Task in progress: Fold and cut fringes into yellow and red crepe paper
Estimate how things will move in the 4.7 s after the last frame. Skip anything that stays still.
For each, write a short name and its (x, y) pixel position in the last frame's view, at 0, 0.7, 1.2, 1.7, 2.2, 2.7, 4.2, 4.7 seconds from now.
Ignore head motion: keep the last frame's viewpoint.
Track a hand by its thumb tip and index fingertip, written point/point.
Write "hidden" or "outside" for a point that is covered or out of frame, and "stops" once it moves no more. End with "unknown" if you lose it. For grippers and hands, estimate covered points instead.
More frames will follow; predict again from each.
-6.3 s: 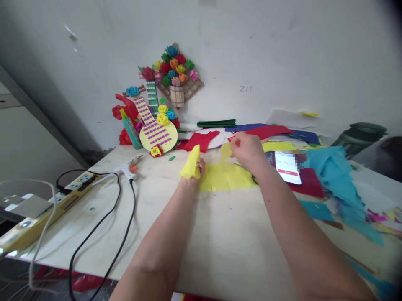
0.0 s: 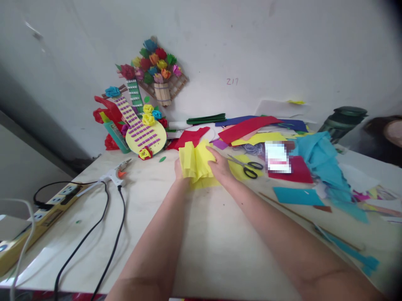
right hand: (209, 161)/(206, 149) (208, 154)/(219, 149) (210, 158)/(207, 153) (209, 159)/(206, 153) (210, 159)/(208, 154) (206, 162)/(206, 158) (207, 162)/(207, 158) (204, 162)/(203, 157)

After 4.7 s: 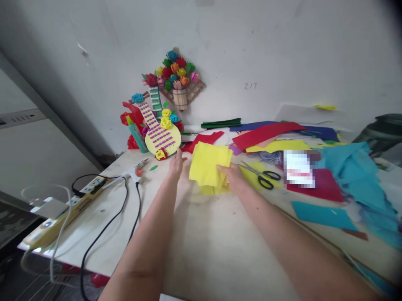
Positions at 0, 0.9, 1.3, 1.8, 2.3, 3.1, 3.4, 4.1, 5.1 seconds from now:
stack of yellow crepe paper squares: (210, 164) (179, 161) (173, 168) (169, 169) stops
long yellow crepe paper strip: (222, 186) (222, 186) (222, 186) (222, 186) (222, 186) (222, 186) (230, 180) (231, 176) (233, 175)
left hand: (180, 151)/(184, 155) (175, 164)/(174, 164) (166, 164)/(155, 162) (197, 167)/(189, 161) (197, 167)/(190, 160) (211, 168)/(202, 166) (212, 169)/(203, 168) (208, 161)/(204, 162) (205, 163)/(206, 159)
right hand: (217, 167)/(216, 162) (218, 171)/(219, 166) (218, 171)/(218, 167) (223, 166)/(221, 162) (211, 179)/(214, 168) (214, 175)/(216, 164) (214, 175)/(217, 164) (215, 173)/(218, 163) (255, 166)/(254, 163)

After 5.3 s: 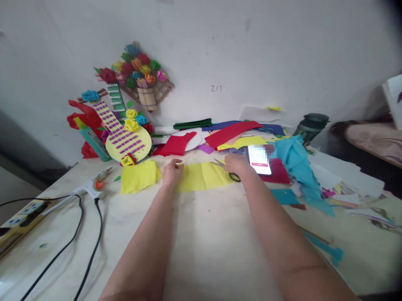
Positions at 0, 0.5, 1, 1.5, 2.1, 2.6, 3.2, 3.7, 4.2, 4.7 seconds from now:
long yellow crepe paper strip: (203, 176) (204, 176) (204, 174) (203, 172) (199, 172) (205, 171) (200, 175) (201, 171) (195, 163) (192, 162)
black-handled scissors: (229, 170) (229, 170) (226, 167) (233, 160) (227, 166) (225, 165) (213, 172) (220, 175) (227, 170) (234, 166)
right hand: (227, 166)/(226, 163) (230, 167)/(230, 162) (226, 168)/(226, 163) (227, 160)/(224, 154) (220, 168)/(223, 164) (217, 161)/(215, 159) (199, 167)/(199, 166) (203, 170)/(207, 170) unknown

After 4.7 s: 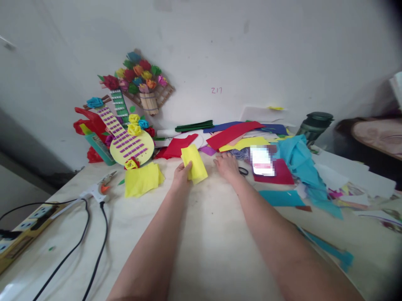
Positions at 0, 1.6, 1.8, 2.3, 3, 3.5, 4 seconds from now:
long yellow crepe paper strip: (194, 164) (216, 135) stops
stack of red crepe paper squares: (179, 145) (179, 145) (183, 143) (184, 161) (197, 163) (197, 171) (195, 169)
left hand: (193, 162)/(193, 161) (162, 164)/(174, 159) (166, 162)/(175, 161) (180, 164)/(179, 160) (186, 163)/(187, 160) (187, 167)/(185, 164) (179, 161)/(179, 165)
right hand: (214, 160)/(216, 160) (185, 159)/(182, 155) (188, 155)/(185, 150) (197, 156)/(196, 159) (217, 151)/(217, 150) (223, 152)/(219, 150) (210, 161)/(209, 157)

